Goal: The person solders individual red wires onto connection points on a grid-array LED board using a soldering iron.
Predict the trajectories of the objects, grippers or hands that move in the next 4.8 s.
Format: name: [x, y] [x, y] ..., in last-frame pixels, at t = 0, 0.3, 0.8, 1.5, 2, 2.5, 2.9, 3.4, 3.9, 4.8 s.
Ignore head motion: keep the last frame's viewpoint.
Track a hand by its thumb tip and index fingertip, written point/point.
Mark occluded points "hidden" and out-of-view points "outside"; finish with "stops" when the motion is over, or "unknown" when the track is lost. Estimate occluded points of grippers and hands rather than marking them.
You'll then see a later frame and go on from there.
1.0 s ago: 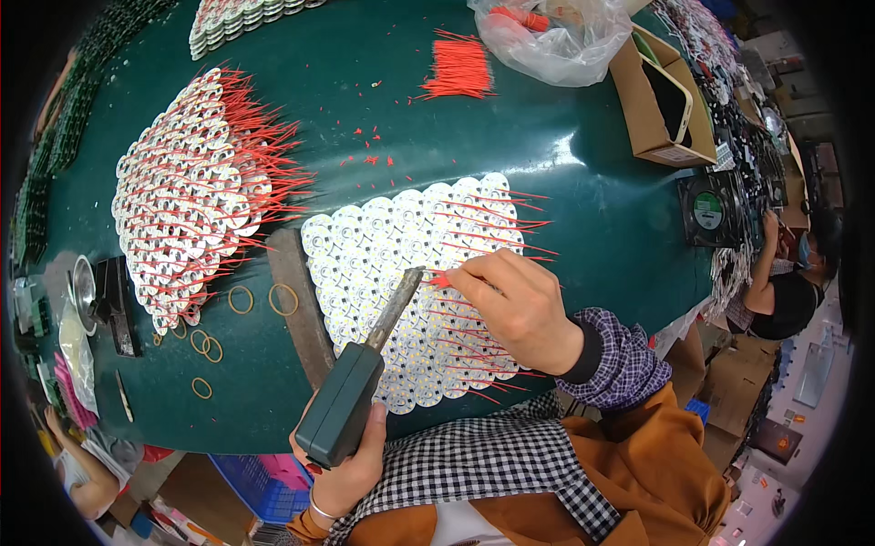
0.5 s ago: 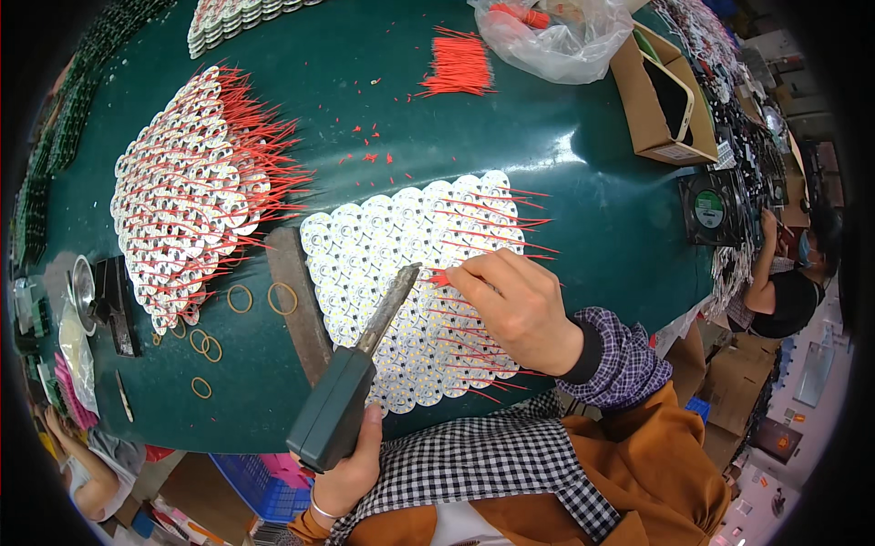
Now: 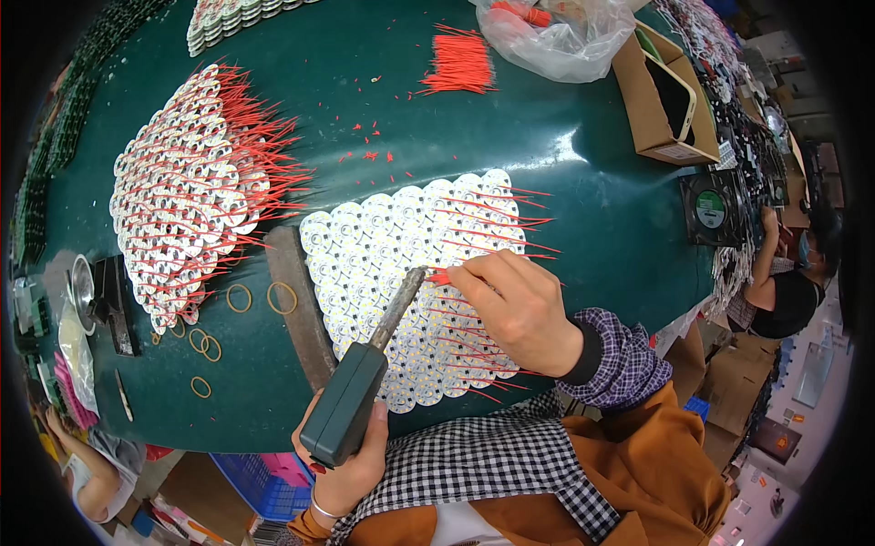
dark green soldering gun: [354, 379] [315, 385] [308, 370] [340, 367] [322, 375] [338, 357] [343, 354] [314, 365] [344, 356] [321, 345]
small bunch of red wires: [440, 277] [442, 277] [422, 260] [420, 260] [419, 261] [420, 247] [423, 247] [419, 247] [421, 247] [414, 227]
left hand: [380, 412]/[365, 397] [353, 417]/[329, 387] [343, 411]/[311, 372] [364, 399]/[346, 383] [356, 404]/[337, 383] [364, 396]/[340, 365] [366, 392]/[348, 369] [351, 396]/[330, 373] [365, 391]/[348, 370] [347, 383]/[324, 356]
right hand: [474, 296]/[461, 272] [474, 295]/[461, 272] [457, 278]/[446, 258] unknown

